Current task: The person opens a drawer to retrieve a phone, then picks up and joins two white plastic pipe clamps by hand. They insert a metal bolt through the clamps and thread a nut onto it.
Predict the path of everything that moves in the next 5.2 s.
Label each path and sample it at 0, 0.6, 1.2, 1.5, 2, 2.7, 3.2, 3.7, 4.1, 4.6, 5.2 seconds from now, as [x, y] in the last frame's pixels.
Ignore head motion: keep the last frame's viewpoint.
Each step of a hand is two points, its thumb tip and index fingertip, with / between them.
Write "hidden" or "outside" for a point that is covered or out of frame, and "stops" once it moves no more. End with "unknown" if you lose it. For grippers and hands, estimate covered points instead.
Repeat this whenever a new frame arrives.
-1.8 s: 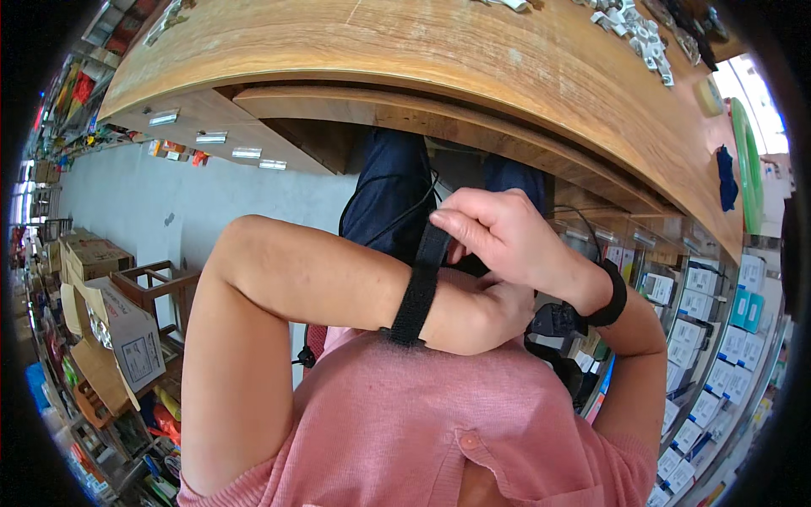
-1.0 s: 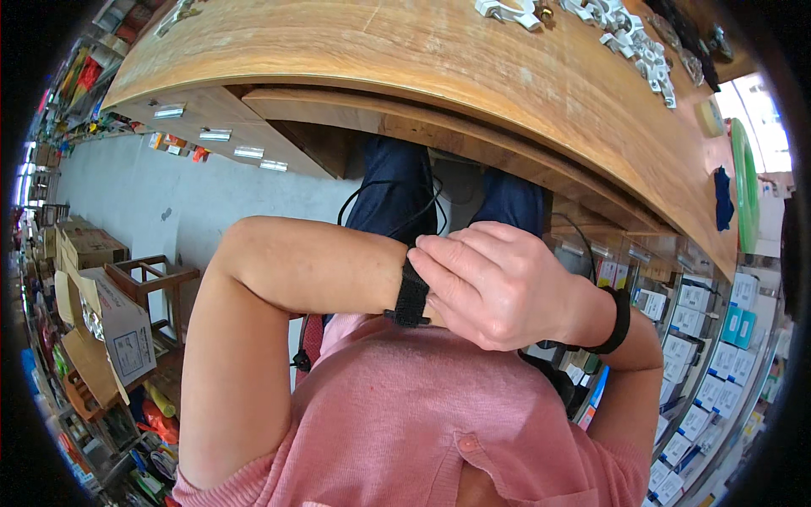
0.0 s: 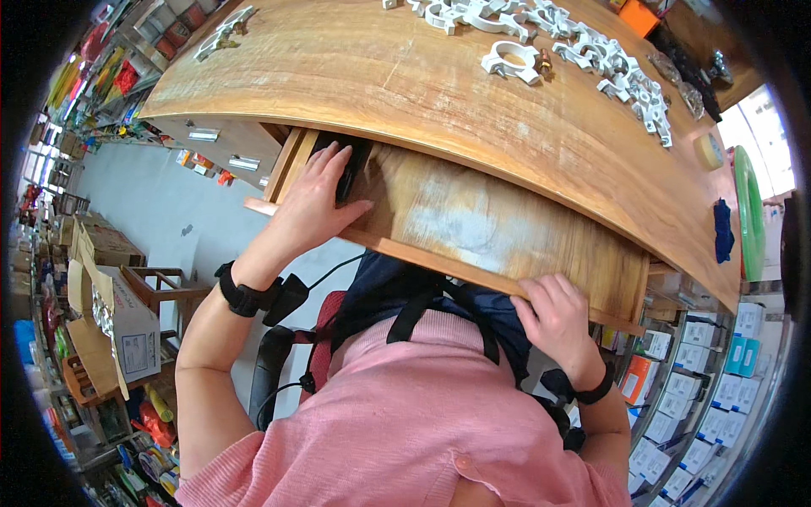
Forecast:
wooden desk drawer: [475, 234] [483, 242] [474, 234] [446, 231] [446, 231] [463, 238] [467, 193] [500, 200] [500, 200] [500, 200] hidden
white plastic ring pipe clamp: [512, 61] [512, 61] [512, 61] [512, 61] [512, 61] [512, 61] [512, 61] [512, 61] [519, 11] [572, 7] [551, 26]
left hand: [359, 202]/[345, 146] [349, 172]/[326, 129] [305, 172]/[305, 164] [333, 345]/[329, 337] [386, 501]/[427, 484] [412, 341]/[428, 318] [451, 233]/[464, 210] [477, 52]/[483, 40] [530, 18]/outside [572, 25]/outside [558, 20]/[550, 8]
right hand: [521, 298]/[530, 284] [516, 335]/[523, 321] [540, 322]/[545, 309] [525, 371]/[521, 353] [516, 386]/[504, 362] [618, 174]/[616, 168] [588, 93]/[587, 88] [531, 59]/[523, 57] [559, 26]/[559, 14] [601, 11]/[598, 21] [575, 22]/[571, 32]

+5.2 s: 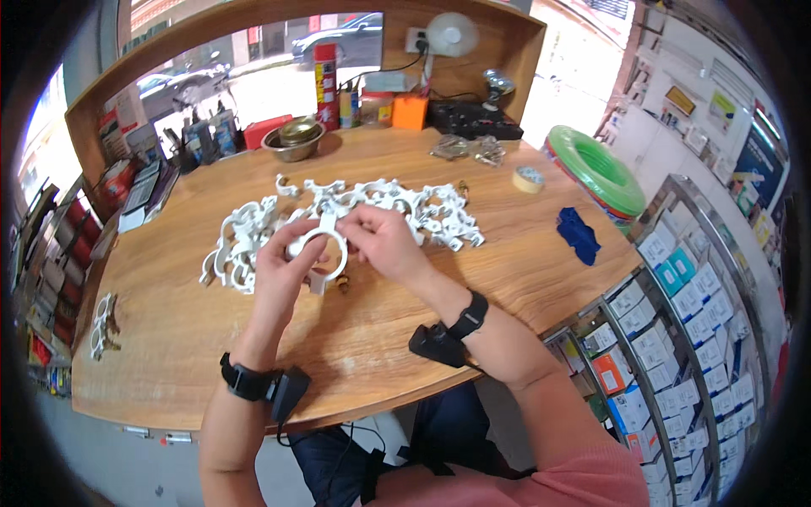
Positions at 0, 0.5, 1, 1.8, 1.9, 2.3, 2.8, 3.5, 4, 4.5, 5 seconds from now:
left hand: [325, 241]/[317, 222] [345, 262]/[316, 223] [337, 252]/[311, 225] [355, 257]/[330, 225] stops
right hand: [340, 226]/[343, 234] [335, 232]/[341, 240] [348, 229]/[345, 223] [353, 227]/[356, 225] [354, 229]/[357, 229] [355, 225]/[355, 221] [357, 229]/[350, 221] [355, 235]/[350, 226] [355, 226]/[347, 222] [363, 223]/[353, 218] [359, 216]/[354, 220]

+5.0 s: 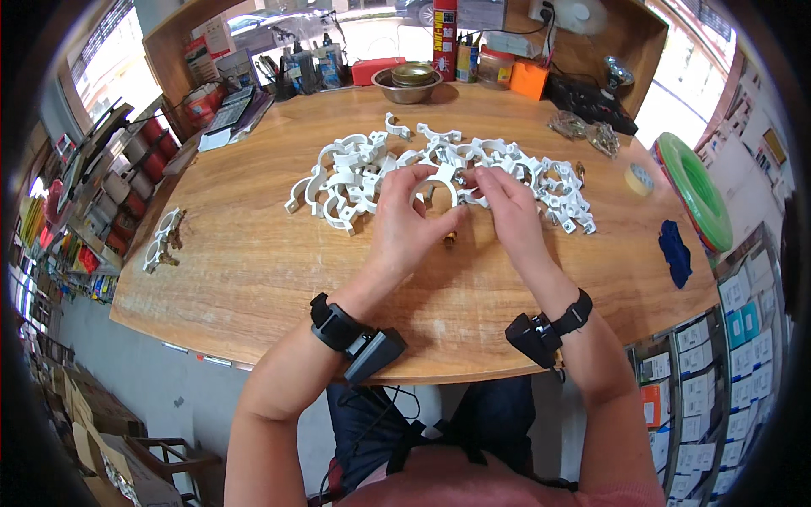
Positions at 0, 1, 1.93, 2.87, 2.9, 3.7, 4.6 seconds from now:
small metal bolt: [460, 179] [459, 180] hidden hidden hidden [455, 186] [460, 196]
right hand: [481, 172]/[471, 175] [469, 176]/[462, 174] [463, 188]/[456, 192] [473, 188]/[469, 185] [473, 189]/[468, 186] [460, 187]/[449, 193] [467, 206]/[467, 194]

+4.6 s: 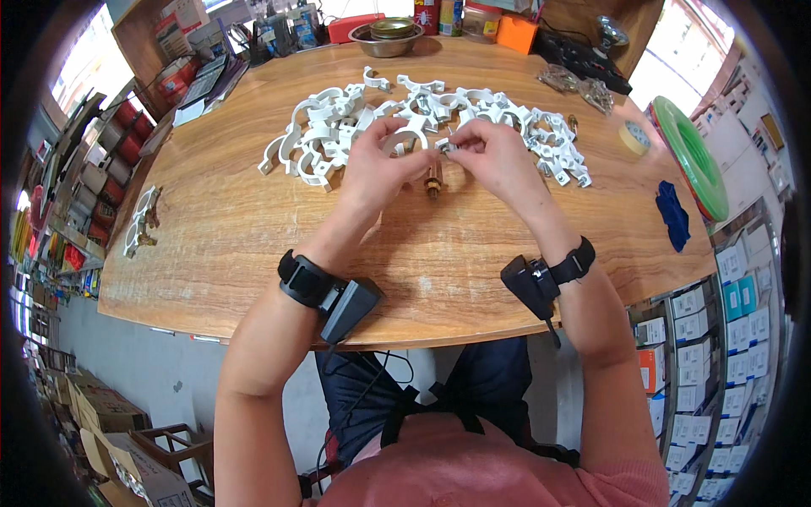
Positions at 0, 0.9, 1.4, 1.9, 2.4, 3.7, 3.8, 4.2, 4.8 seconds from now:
white plastic ring pipe clamp: [405, 143] [415, 158] [422, 168] [423, 156] [427, 184] [442, 150] [446, 152] [454, 167] [453, 178]
small metal bolt: [445, 146] hidden hidden hidden hidden [477, 114] [479, 115] [470, 128] [463, 138]
left hand: [434, 151]/[412, 132] [402, 122]/[451, 145] [402, 126]/[429, 139] [437, 143]/[426, 134] [416, 148]/[428, 161] [455, 184]/[448, 123] [456, 188]/[450, 124] [461, 210]/[462, 137] [457, 229]/[456, 147]
right hand: [453, 156]/[453, 144] [446, 139]/[437, 141] [444, 144]/[448, 140] [448, 133]/[447, 130] [440, 156]/[436, 144] [494, 104]/[482, 107] [492, 103]/[481, 106] [480, 112]/[470, 115] [468, 125]/[466, 138]

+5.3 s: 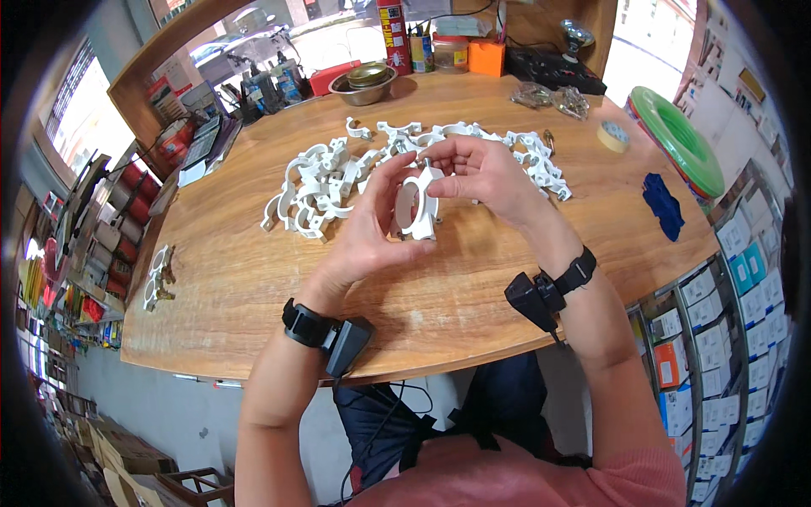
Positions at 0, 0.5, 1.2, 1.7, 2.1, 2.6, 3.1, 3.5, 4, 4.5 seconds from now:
white plastic ring pipe clamp: [418, 204] [418, 205] [412, 197] [411, 209] [405, 215] [396, 204] [396, 202] [379, 211] [393, 228] [401, 235]
small metal bolt: [427, 164] hidden hidden hidden hidden hidden hidden hidden hidden [393, 188]
small metal nut: hidden hidden hidden [438, 220] [438, 220] [439, 216] [440, 213] [440, 211] [419, 186] [413, 200]
left hand: [434, 248]/[414, 161] [438, 248]/[416, 161] [422, 232]/[418, 160] [402, 181]/[414, 170] [389, 178]/[407, 165] [366, 167]/[392, 166] [363, 169]/[382, 169] [365, 168]/[382, 170] [392, 184]/[404, 198] [400, 192]/[408, 202]
right hand: [430, 189]/[421, 161] [433, 178]/[418, 163] [426, 169]/[414, 157] [416, 176]/[412, 171] [412, 181]/[407, 172] [398, 226]/[391, 184] [403, 218]/[396, 180] [444, 216]/[444, 208] [425, 195]/[425, 183] [422, 206]/[417, 194]

